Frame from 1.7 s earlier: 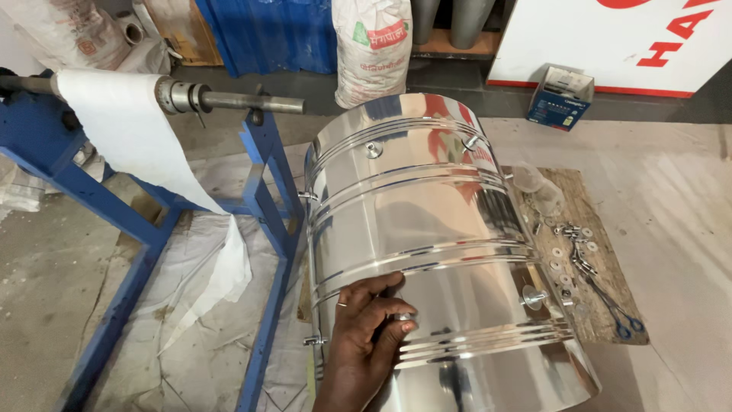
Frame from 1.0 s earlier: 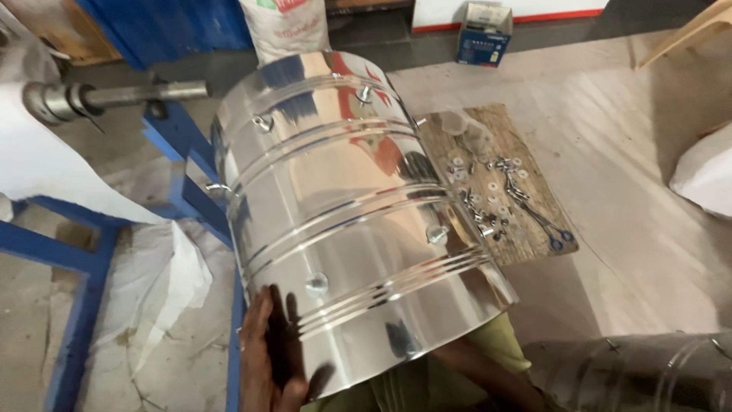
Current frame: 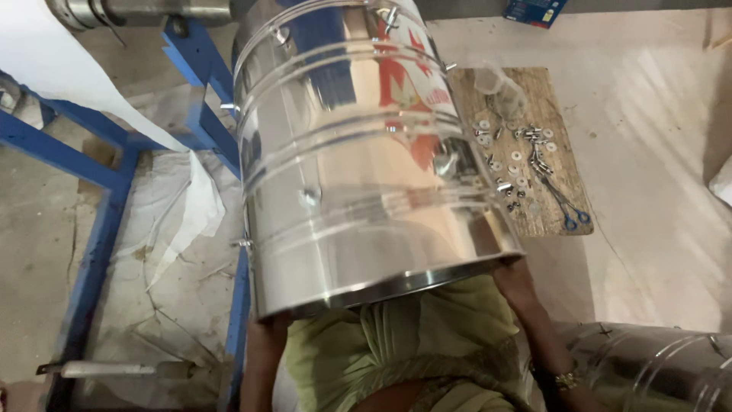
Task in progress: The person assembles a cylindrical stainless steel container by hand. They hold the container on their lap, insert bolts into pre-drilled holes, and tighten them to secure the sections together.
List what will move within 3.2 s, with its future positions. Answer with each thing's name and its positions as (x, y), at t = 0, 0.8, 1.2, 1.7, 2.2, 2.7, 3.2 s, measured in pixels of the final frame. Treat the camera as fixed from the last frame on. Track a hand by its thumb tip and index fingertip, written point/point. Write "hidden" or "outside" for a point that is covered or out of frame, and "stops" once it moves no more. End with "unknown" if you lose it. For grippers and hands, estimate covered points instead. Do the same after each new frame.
stainless steel cylindrical container: (360, 154) (393, 147) (390, 129) (374, 141) (368, 139) stops
left hand: (285, 311)/(286, 310) (225, 219)/(223, 214) (254, 248)/(235, 223) (299, 301)/(271, 259) (369, 329)/(316, 282) (353, 332)/(312, 278) (285, 309)/(268, 272)
right hand: (486, 251)/(488, 243) (537, 195)/(536, 193) (513, 219)/(515, 218) (509, 223)/(506, 219) (524, 202)/(549, 169) (565, 212)/(573, 180) (554, 216)/(554, 190)

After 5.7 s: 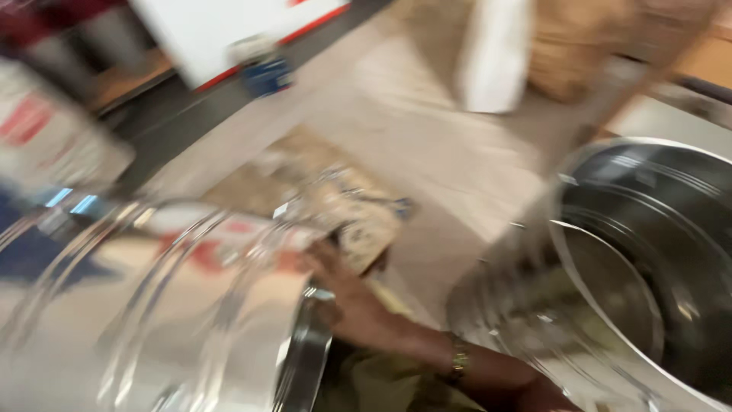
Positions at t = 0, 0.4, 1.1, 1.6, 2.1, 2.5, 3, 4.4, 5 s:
stainless steel cylindrical container: (160, 303) (194, 297) (164, 331) (120, 378) (128, 368) (128, 360) (102, 373) (164, 387) (188, 349)
right hand: (319, 303)/(301, 253) (356, 278)/(350, 227) (310, 286)/(302, 239) (257, 357)/(227, 337) (209, 392)/(183, 381) (202, 391)/(177, 382) (245, 360)/(242, 342) (325, 326)/(316, 291) (290, 207)/(287, 195)

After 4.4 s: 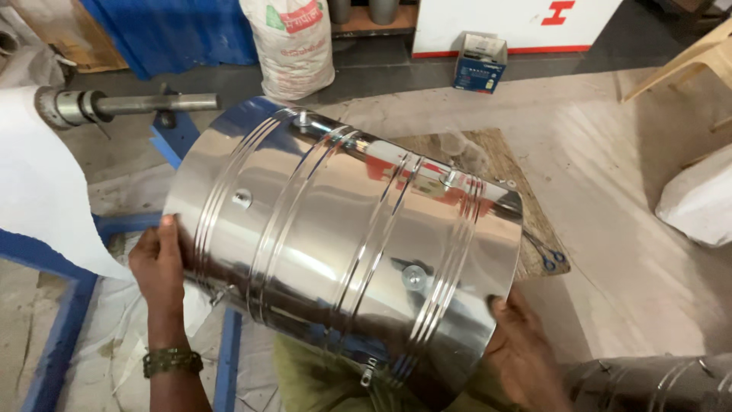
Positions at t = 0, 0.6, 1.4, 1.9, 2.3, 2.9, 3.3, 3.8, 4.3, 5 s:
stainless steel cylindrical container: (349, 240) (382, 227) (382, 229) (373, 232) (371, 225) (371, 223) (372, 223) (376, 225) (386, 224) (394, 217)
left hand: (169, 218)/(177, 246) (231, 295)/(237, 294) (249, 316)/(255, 324) (240, 331)/(250, 331) (244, 327)/(256, 339) (246, 325)/(260, 341) (249, 329)/(265, 345) (239, 327)/(245, 331) (305, 239)/(301, 215) (319, 229)/(304, 221)
right hand: (503, 290)/(499, 259) (530, 177)/(525, 166) (496, 218)/(487, 191) (485, 200)/(492, 210) (509, 205)/(505, 190) (500, 208)/(512, 196) (496, 318)/(508, 302) (521, 254)/(536, 246) (470, 230)/(474, 211) (513, 169)/(513, 165)

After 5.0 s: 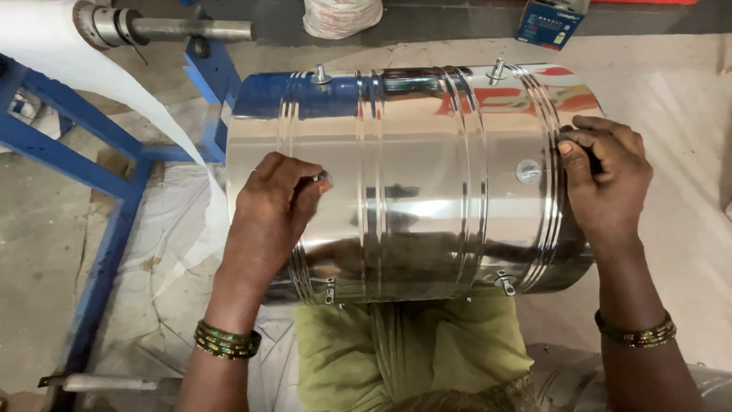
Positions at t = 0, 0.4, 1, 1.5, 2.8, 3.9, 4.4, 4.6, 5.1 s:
left hand: (329, 185)/(313, 175) (335, 197)/(329, 166) (334, 189)/(330, 172) (236, 139)/(235, 145) (298, 195)/(316, 193) (299, 196)/(314, 192) (302, 193)/(321, 193) (301, 187)/(321, 188) (297, 182)/(318, 181)
right hand: (564, 146)/(565, 141) (567, 152)/(566, 145) (569, 153)/(569, 148) (581, 153)/(579, 147) (335, 190)/(324, 172) (336, 188)/(317, 184) (339, 189)/(306, 179) (317, 193)/(322, 178) (313, 194)/(322, 176)

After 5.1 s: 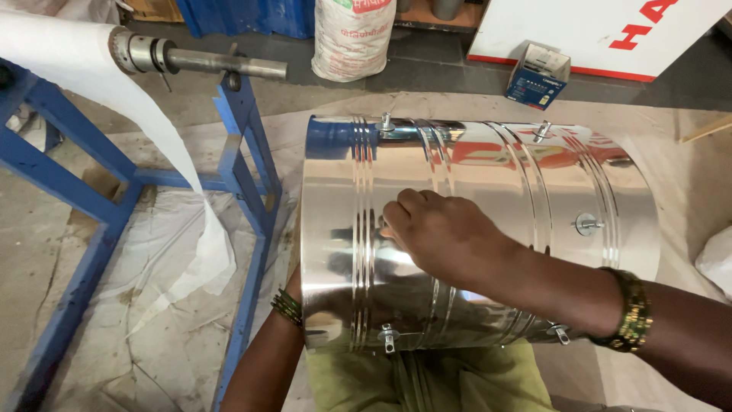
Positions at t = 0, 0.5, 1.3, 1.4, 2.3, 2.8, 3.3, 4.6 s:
stainless steel cylindrical container: (475, 232) (473, 232) (475, 232) (474, 232) (471, 230) (462, 229) (458, 228) (485, 238)
left hand: (336, 219)/(354, 219) (336, 216)/(354, 216) (338, 217)/(355, 215) (337, 217)/(355, 216) (340, 234)/(355, 233) (332, 242)/(347, 239) (329, 240)/(343, 236) (264, 224)/(274, 213)
right hand: (392, 237)/(402, 220) (392, 242)/(400, 224) (387, 235)/(401, 219) (407, 240)/(398, 221) (425, 238)/(402, 222) (405, 238)/(411, 224) (411, 231)/(417, 224) (657, 186)/(655, 172)

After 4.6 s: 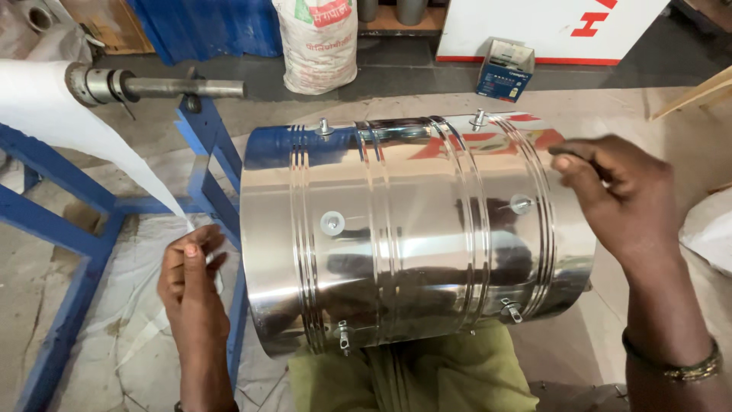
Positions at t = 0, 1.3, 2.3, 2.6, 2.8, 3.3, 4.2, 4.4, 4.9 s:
left hand: (196, 241)/(212, 230) (349, 210)/(326, 170) (347, 271)/(326, 229) (356, 328)/(331, 293) (356, 333)/(326, 299) (291, 248)/(247, 219) (277, 230)/(249, 211) (277, 231)/(249, 211) (269, 229)/(241, 208)
right hand: (555, 163)/(553, 150) (522, 214)/(535, 212) (530, 268)/(535, 275) (518, 323)/(530, 328) (514, 330)/(528, 336) (538, 237)/(532, 209) (546, 226)/(507, 220) (509, 232)/(536, 221) (410, 233)/(383, 211)

